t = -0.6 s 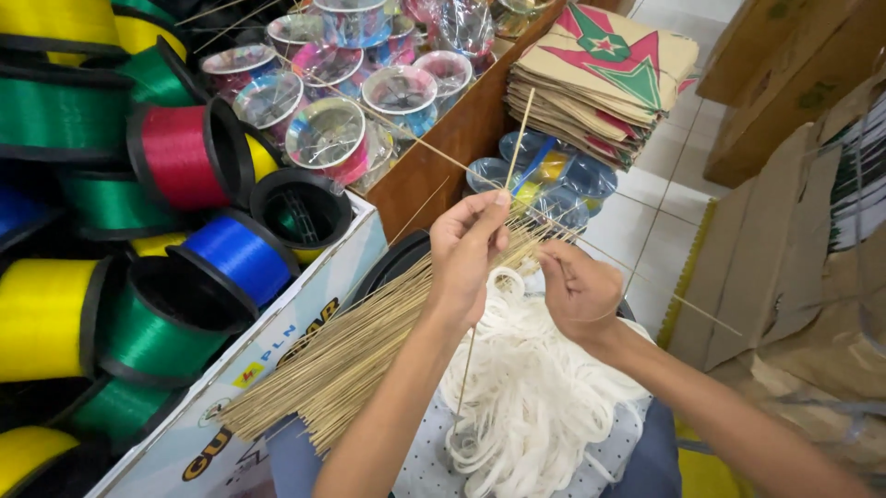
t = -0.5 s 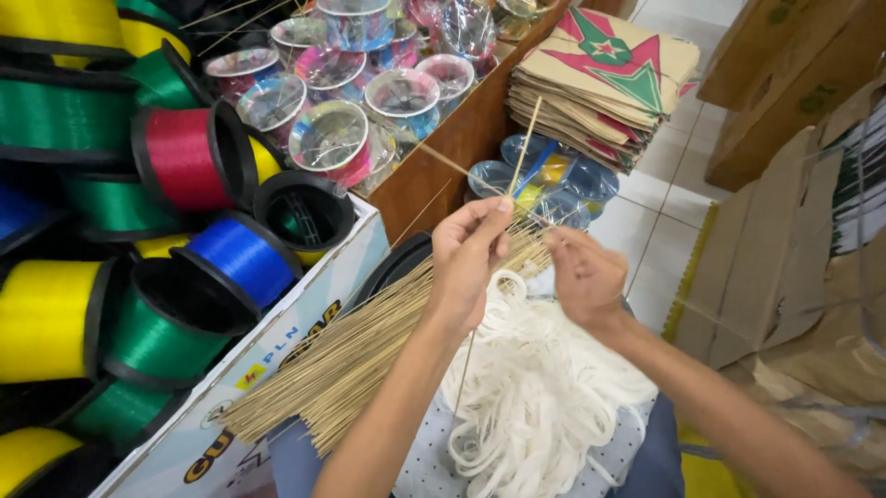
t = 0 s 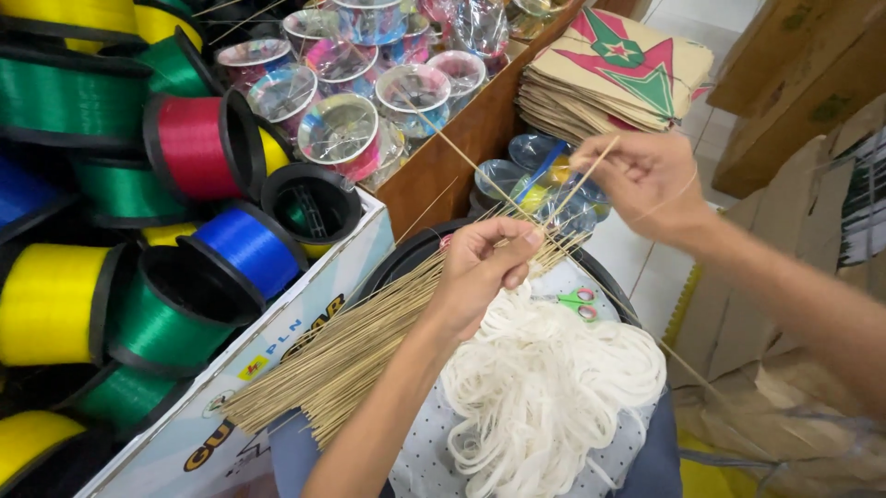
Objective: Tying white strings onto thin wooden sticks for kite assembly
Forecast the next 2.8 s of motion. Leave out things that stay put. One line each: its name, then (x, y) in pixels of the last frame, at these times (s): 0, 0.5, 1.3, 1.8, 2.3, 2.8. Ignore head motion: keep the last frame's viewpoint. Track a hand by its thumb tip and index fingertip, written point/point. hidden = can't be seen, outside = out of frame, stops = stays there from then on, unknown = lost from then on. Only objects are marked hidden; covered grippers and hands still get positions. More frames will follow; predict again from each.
crossed thin wooden sticks (kite frame): (540, 228) (555, 235) (517, 206) (514, 197) (525, 207) (522, 209)
thin white string: (565, 184) (557, 173) (555, 230) (553, 225) (529, 233) (534, 215)
left hand: (537, 239)/(541, 232) (553, 237)/(557, 243) (521, 212)/(525, 207) (515, 209)/(519, 203) (526, 218)/(530, 212) (517, 216)/(523, 221)
right hand: (574, 159)/(570, 158) (560, 145)/(571, 157) (579, 241)/(572, 239) (570, 237)/(565, 232) (545, 246)/(528, 244) (556, 223)/(541, 222)

